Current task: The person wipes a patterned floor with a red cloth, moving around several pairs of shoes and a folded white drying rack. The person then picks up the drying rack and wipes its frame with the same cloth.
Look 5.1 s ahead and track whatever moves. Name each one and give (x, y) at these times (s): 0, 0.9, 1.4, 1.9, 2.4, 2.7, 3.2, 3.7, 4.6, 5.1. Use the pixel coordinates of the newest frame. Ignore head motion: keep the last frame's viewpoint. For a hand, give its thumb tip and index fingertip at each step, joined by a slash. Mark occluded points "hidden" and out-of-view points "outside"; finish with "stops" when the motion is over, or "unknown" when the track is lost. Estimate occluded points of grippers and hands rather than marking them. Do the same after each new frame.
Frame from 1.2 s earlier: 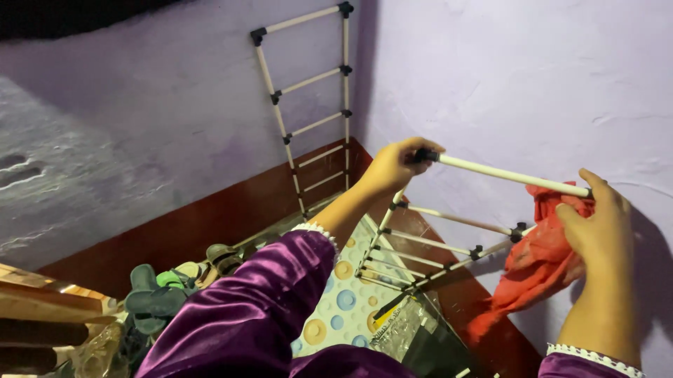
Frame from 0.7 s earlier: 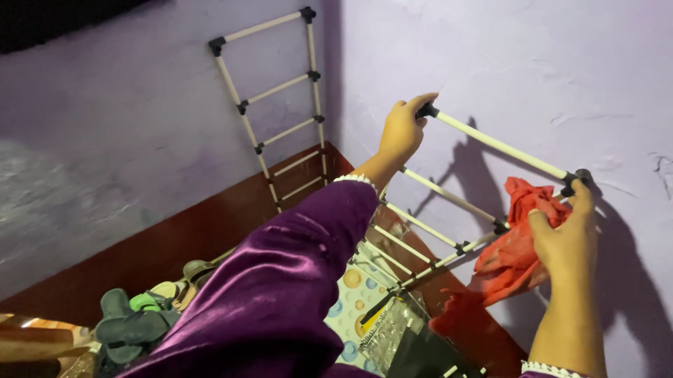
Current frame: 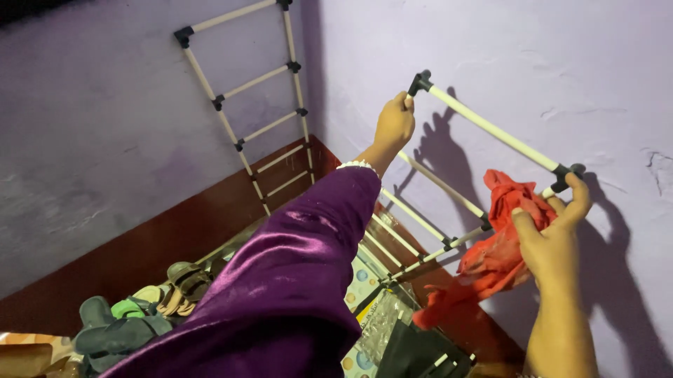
white ladder-like rack frame with black joints: (442, 200) (409, 198) (410, 217) (418, 215) (405, 222) stops
red cloth: (498, 244) (456, 247) (454, 243) (455, 236) (453, 261) (443, 292) (402, 367) outside outside outside
left hand: (409, 98)/(408, 108) (379, 81)/(382, 87) (383, 116)/(384, 119) (394, 133)/(393, 101) (400, 150)/(401, 119) (409, 217)/(423, 198) (433, 341)/(460, 328) outside outside outside
right hand: (518, 214)/(572, 179) (478, 213)/(535, 170) (471, 212)/(516, 172) (478, 207)/(523, 172) (483, 232)/(525, 205) (471, 269)/(497, 253) (461, 358)/(476, 342) outside outside outside

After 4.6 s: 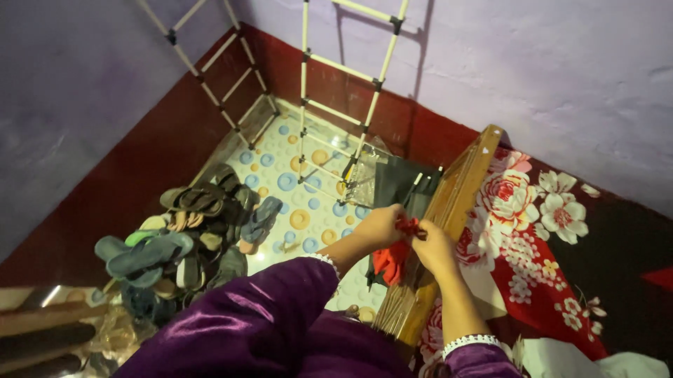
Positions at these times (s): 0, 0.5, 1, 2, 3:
red cloth: (394, 250) (297, 243) (78, 268) outside outside
left hand: (405, 237)/(401, 222) (302, 222)/(302, 210) (107, 250)/(116, 239) outside (45, 229)/(57, 211)
right hand: (411, 236)/(415, 225) (315, 221)/(316, 206) (121, 247)/(121, 231) (50, 238)/(28, 216) (9, 214)/(19, 203)

